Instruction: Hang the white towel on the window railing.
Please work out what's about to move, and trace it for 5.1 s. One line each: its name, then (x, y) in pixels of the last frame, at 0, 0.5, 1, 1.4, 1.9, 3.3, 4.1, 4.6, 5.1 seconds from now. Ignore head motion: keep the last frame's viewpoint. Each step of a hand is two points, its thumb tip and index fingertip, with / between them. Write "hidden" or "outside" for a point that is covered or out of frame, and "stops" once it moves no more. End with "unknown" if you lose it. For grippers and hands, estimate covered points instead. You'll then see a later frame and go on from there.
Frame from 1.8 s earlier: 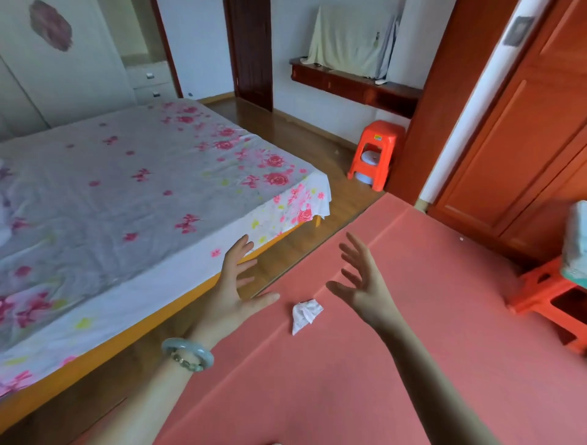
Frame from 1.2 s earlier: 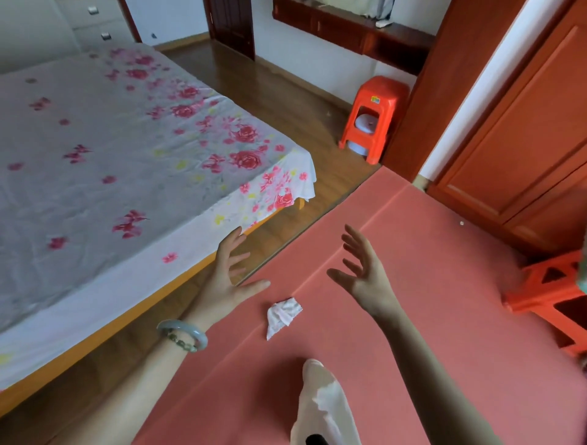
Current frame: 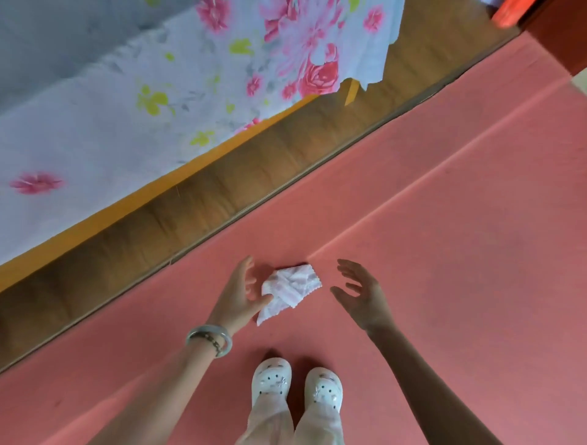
white striped towel: (288, 289) (285, 287) (280, 293) (292, 291) outside hidden hidden hidden hidden
left hand: (273, 295)/(253, 255) (272, 305)/(268, 297) (257, 303)/(259, 296) (247, 287)/(250, 278) (471, 178)/(447, 127) unknown
right hand: (331, 291)/(335, 262) (286, 298)/(290, 286) (298, 287)/(299, 287) (329, 303)/(345, 282) unknown

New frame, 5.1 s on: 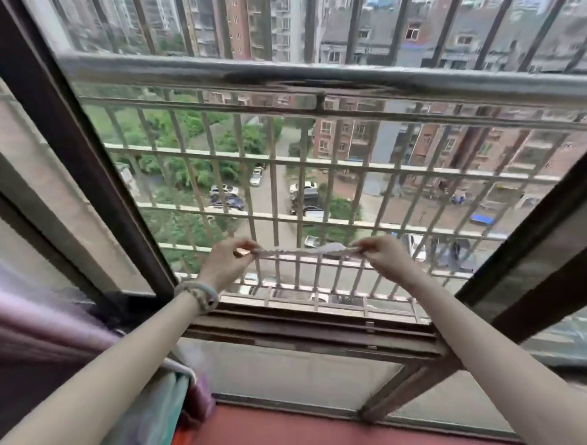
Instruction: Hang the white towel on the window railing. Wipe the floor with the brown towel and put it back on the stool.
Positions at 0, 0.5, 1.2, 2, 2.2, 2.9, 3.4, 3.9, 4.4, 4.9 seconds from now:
white striped towel: (307, 250) (306, 330) (308, 333) (294, 343) stops
left hand: (260, 254)/(263, 249) (250, 351)/(254, 352) (284, 350)/(279, 300) (190, 344)/(164, 314) (103, 400)/(42, 376) unknown
right hand: (360, 252)/(350, 249) (344, 351)/(341, 353) (331, 350)/(339, 307) (264, 327)/(255, 291) (202, 348)/(188, 299) outside outside outside outside outside

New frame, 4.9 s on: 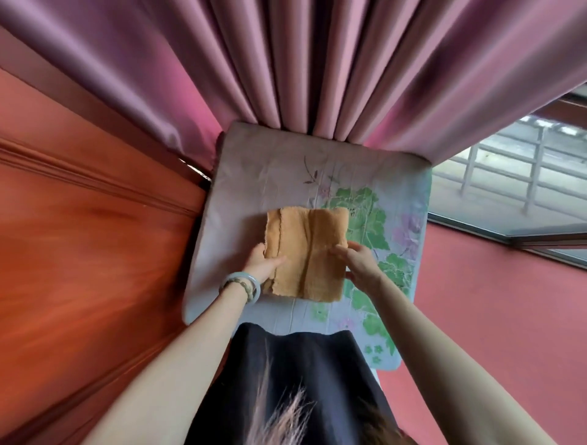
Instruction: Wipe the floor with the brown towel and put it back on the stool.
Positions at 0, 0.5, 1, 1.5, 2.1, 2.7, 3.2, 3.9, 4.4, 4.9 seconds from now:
brown towel: (306, 253) (365, 236) outside outside outside outside hidden hidden hidden outside
left hand: (289, 257)/(270, 245) (348, 249)/(353, 207) outside outside unknown
right hand: (331, 251)/(329, 248) (374, 240)/(372, 233) outside outside unknown

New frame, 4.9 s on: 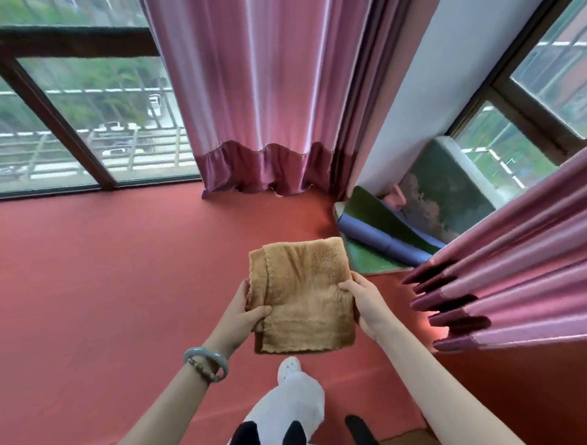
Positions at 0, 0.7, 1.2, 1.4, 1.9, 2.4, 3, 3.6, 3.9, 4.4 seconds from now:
brown towel: (302, 295) (326, 243) (317, 272) (298, 286) (282, 295) (286, 286) (273, 280) (230, 331) (251, 279) (224, 318)
left hand: (269, 307)/(267, 280) (309, 254)/(297, 236) (319, 278)/(305, 263) (307, 295)/(299, 283) (271, 313)/(268, 308) (257, 351)/(230, 342) stops
right hand: (337, 286)/(330, 277) (346, 230)/(338, 226) (320, 264)/(314, 262) (293, 283)/(291, 282) (279, 294)/(274, 290) (287, 285)/(280, 277) (275, 278)/(270, 271) (230, 329)/(220, 328) (253, 276)/(248, 270) (225, 316)/(215, 313)

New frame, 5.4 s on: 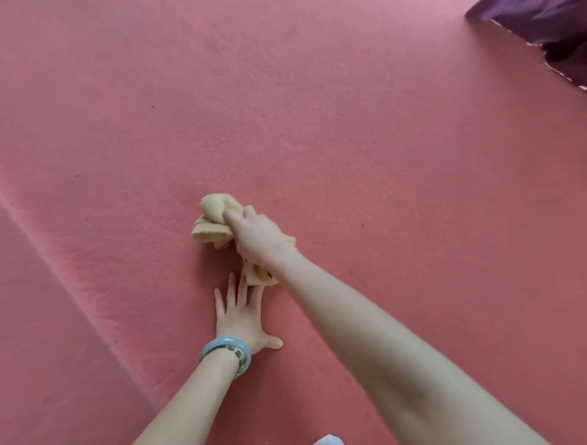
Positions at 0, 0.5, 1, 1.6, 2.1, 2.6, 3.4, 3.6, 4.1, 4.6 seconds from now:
brown towel: (238, 237) (315, 190) (276, 169) (420, 148) (219, 185) (381, 120) (360, 95) (285, 119) (302, 103) (306, 43)
left hand: (281, 337)/(258, 270) (284, 341)/(259, 267) (259, 245)/(220, 201) (263, 241)/(221, 188) (259, 239)/(216, 195) (261, 240)/(219, 187) (260, 239)/(217, 185) (260, 239)/(217, 185) (258, 229)/(215, 181) (200, 125)/(158, 49)
right hand: (245, 231)/(233, 218) (320, 183)/(314, 159) (276, 165)/(278, 144) (430, 141)/(435, 129) (224, 172)/(217, 163) (387, 108)/(393, 94) (367, 84)/(370, 74) (289, 113)/(283, 100) (302, 83)/(302, 85) (309, 25)/(310, 22)

